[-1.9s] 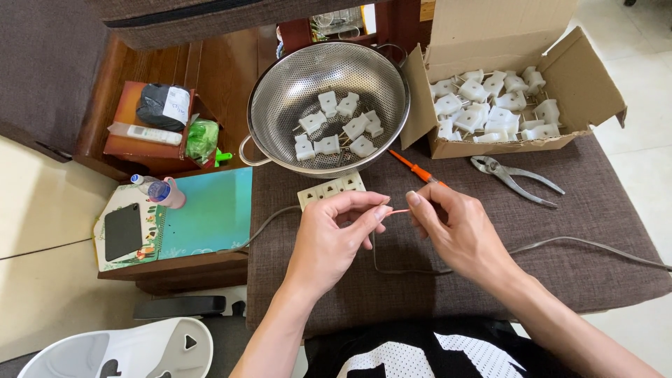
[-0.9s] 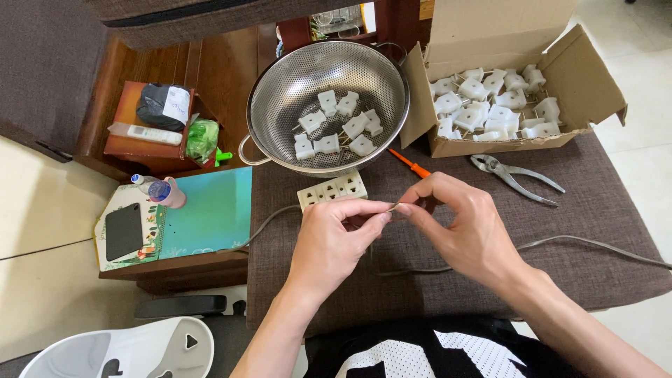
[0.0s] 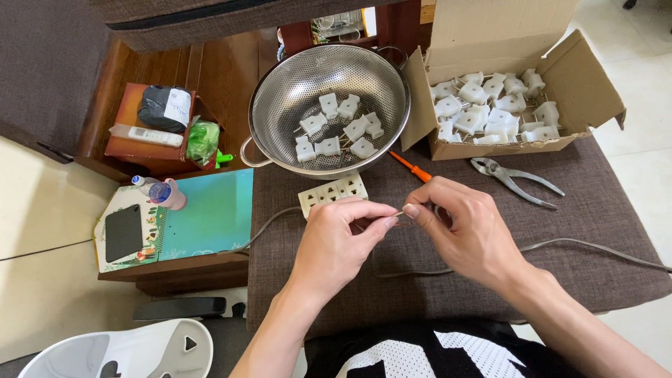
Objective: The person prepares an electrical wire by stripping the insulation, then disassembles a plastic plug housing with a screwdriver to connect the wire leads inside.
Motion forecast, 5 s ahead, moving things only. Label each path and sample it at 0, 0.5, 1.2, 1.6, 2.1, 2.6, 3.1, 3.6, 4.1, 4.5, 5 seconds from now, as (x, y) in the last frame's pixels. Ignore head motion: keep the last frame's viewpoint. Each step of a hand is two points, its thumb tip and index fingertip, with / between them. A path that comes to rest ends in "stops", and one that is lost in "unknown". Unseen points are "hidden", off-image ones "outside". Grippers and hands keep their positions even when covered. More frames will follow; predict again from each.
grey electrical cable: (443, 272) (450, 265) (482, 234) (506, 252) (527, 259) (512, 254) (478, 234) (479, 227) (477, 228) (439, 238) (439, 238)
orange screwdriver: (417, 171) (417, 171) (417, 171) (417, 171) (417, 171) (417, 171) (417, 171) (417, 171) (417, 171) (417, 171) (426, 187)
white plastic plug housing: (329, 146) (329, 146) (329, 146) (329, 146) (329, 146) (329, 146) (329, 146) (335, 144) (312, 92) (351, 165) (366, 214)
left hand: (388, 221)/(398, 211) (371, 208)/(375, 201) (352, 181)/(343, 176) (359, 186)/(350, 175) (367, 215)/(364, 208) (352, 218)/(345, 214) (321, 135)/(326, 131) (332, 158)/(336, 137) (306, 90)/(310, 87) (345, 168)/(354, 147) (382, 223)/(367, 192)
right hand: (409, 206)/(408, 214) (417, 196)/(410, 191) (379, 233)/(383, 251) (382, 236)/(392, 268) (403, 250)/(403, 264) (401, 248)/(399, 237) (375, 246)/(373, 241) (377, 255)/(377, 236) (382, 248)/(379, 231) (435, 201)/(440, 173) (433, 201)/(435, 188)

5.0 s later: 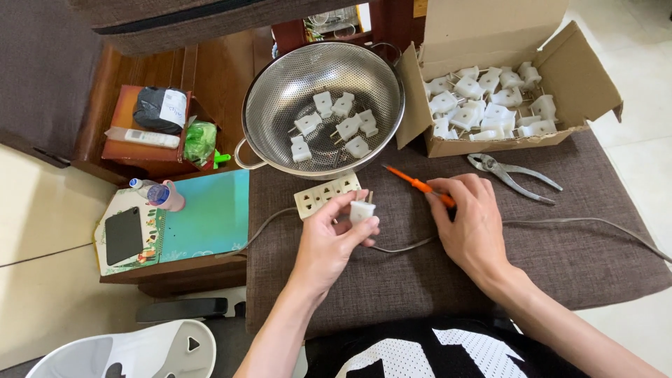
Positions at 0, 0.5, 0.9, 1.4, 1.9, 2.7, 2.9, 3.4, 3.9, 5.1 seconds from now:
orange screwdriver: (421, 186) (430, 177) (434, 192) (426, 207) (425, 200) (423, 205) (425, 209) (425, 210) (424, 212) (430, 208)
left hand: (378, 222)/(363, 190) (369, 206)/(371, 189) (360, 204)/(365, 185) (363, 207)/(362, 187) (361, 208)/(355, 184) (368, 209)/(360, 184) (371, 212)/(362, 187) (373, 214)/(363, 191) (374, 212)/(363, 190) (381, 216)/(372, 192)
right hand: (430, 198)/(432, 185) (454, 187)/(441, 185) (456, 186)/(441, 189) (440, 196)/(433, 203) (441, 195)/(436, 197) (432, 201)/(434, 201) (434, 202)/(433, 208) (435, 204)/(433, 205) (441, 198)/(431, 191) (450, 195)/(451, 182)

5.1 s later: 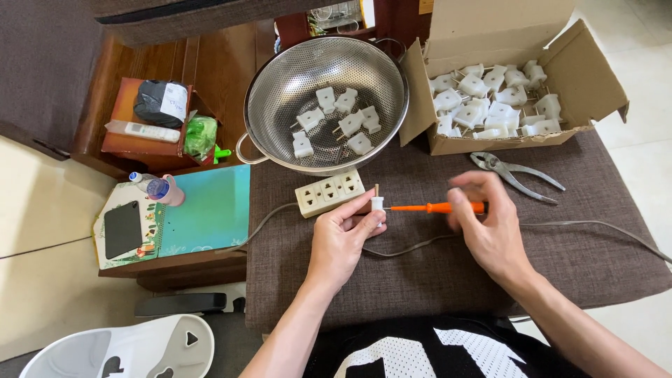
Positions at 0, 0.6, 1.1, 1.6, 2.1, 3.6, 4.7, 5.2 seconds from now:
orange screwdriver: (434, 208) (435, 205) (438, 204) (444, 207) (441, 183) (455, 171) (442, 170) (442, 170)
white plastic plug housing: (378, 207) (379, 206) (381, 206) (388, 205) (395, 216) (409, 209) stops
brass plug pin: hidden hidden hidden hidden hidden (438, 174) (432, 189) (432, 188)
left hand: (385, 215)/(375, 190) (386, 216)/(377, 191) (387, 215)/(379, 191) (393, 214)/(384, 190) (398, 220)/(401, 199) (382, 185)/(396, 170) (404, 201)/(399, 195) (396, 195)/(395, 194)
right hand: (455, 195)/(456, 182) (452, 194)/(451, 184) (453, 193)/(458, 183) (470, 186)/(464, 187) (461, 182)/(451, 175) (472, 185)/(464, 166) (439, 196)/(443, 191) (440, 195)/(444, 191)

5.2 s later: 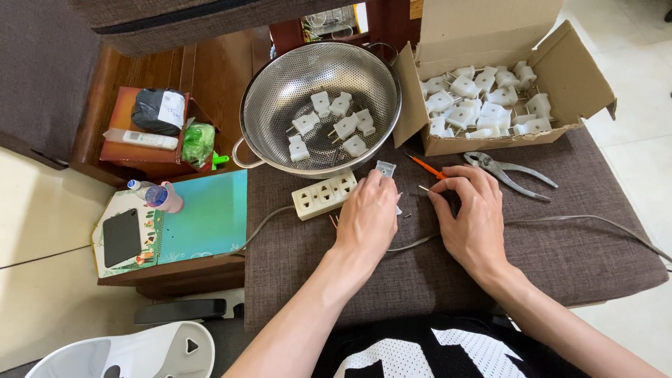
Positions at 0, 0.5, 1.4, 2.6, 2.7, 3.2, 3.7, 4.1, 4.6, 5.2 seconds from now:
orange screwdriver: (433, 171) (433, 171) (433, 171) (446, 175) (445, 174) (438, 178) (430, 179) (421, 186) (419, 211) (415, 212)
brass plug pin: (424, 189) (429, 186) (419, 199) (360, 194) (361, 198) (362, 201) (381, 217) (364, 208) stops
left hand: (389, 197)/(388, 195) (391, 197)/(390, 193) (411, 200)/(416, 191) (360, 202)/(358, 187) (358, 205)/(357, 193) (359, 205)/(357, 192) (380, 223)/(381, 212) (364, 212)/(364, 202) stops
right hand: (432, 196)/(436, 191) (436, 192)/(440, 189) (427, 203)/(426, 198) (459, 190)/(464, 187) (459, 190)/(462, 185) (467, 184)/(455, 184) (457, 185)/(446, 185) (448, 188)/(437, 185) (439, 198)/(433, 205) (438, 196)/(427, 208)

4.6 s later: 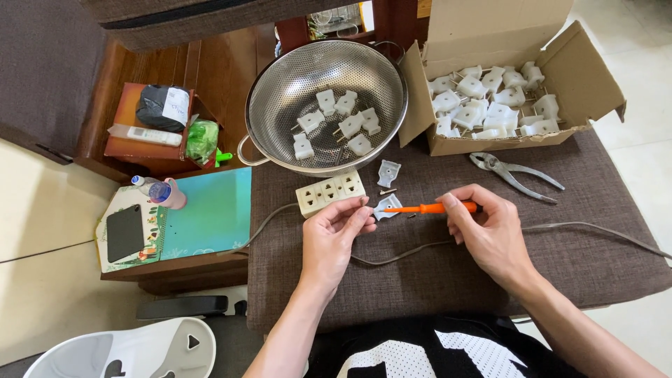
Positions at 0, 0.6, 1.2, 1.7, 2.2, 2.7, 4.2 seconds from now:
right hand: (447, 197)/(441, 204) (446, 194)/(435, 207) (444, 201)/(434, 211) (443, 200)/(428, 204) (441, 203)/(435, 189) (441, 202)/(433, 192) (443, 204)/(439, 192)

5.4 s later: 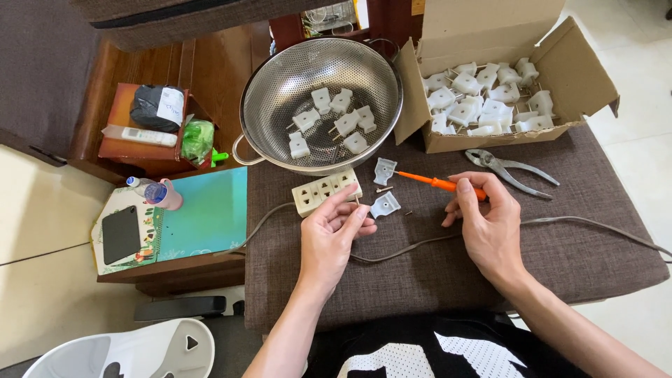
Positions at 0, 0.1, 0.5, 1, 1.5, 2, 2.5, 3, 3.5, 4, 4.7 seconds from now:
orange screwdriver: (438, 183) (439, 183) (437, 184) (440, 179) (439, 178) (405, 178) stops
white plastic plug housing: (385, 205) (385, 205) (385, 205) (385, 205) (385, 205) (381, 207) (438, 173) (444, 174) (451, 175) stops
brass plug pin: (358, 201) (359, 202) (362, 206) (362, 205) (387, 221) (373, 212) (374, 212) hidden hidden hidden hidden
brass plug pin: (384, 189) (384, 189) (384, 189) (384, 189) (384, 189) (384, 189) (384, 189) (383, 194) (384, 198) (384, 198) (387, 215)
left hand: (365, 210)/(357, 187) (366, 210)/(362, 192) (370, 213)/(364, 195) (368, 213)/(365, 194) (387, 231)/(391, 213) (373, 220)/(376, 201) (374, 223)/(377, 204) (374, 225)/(385, 210) (376, 224)/(380, 210) (380, 224)/(383, 214) (385, 219)/(388, 214)
right hand: (463, 180)/(451, 178) (464, 181)/(451, 178) (459, 183)/(448, 177) (455, 183)/(453, 171) (451, 189)/(449, 173) (392, 224)/(385, 205) (437, 184)/(447, 174) (399, 204)/(397, 192) (398, 203)/(399, 199) (395, 201)/(397, 198) (396, 217)/(391, 214)

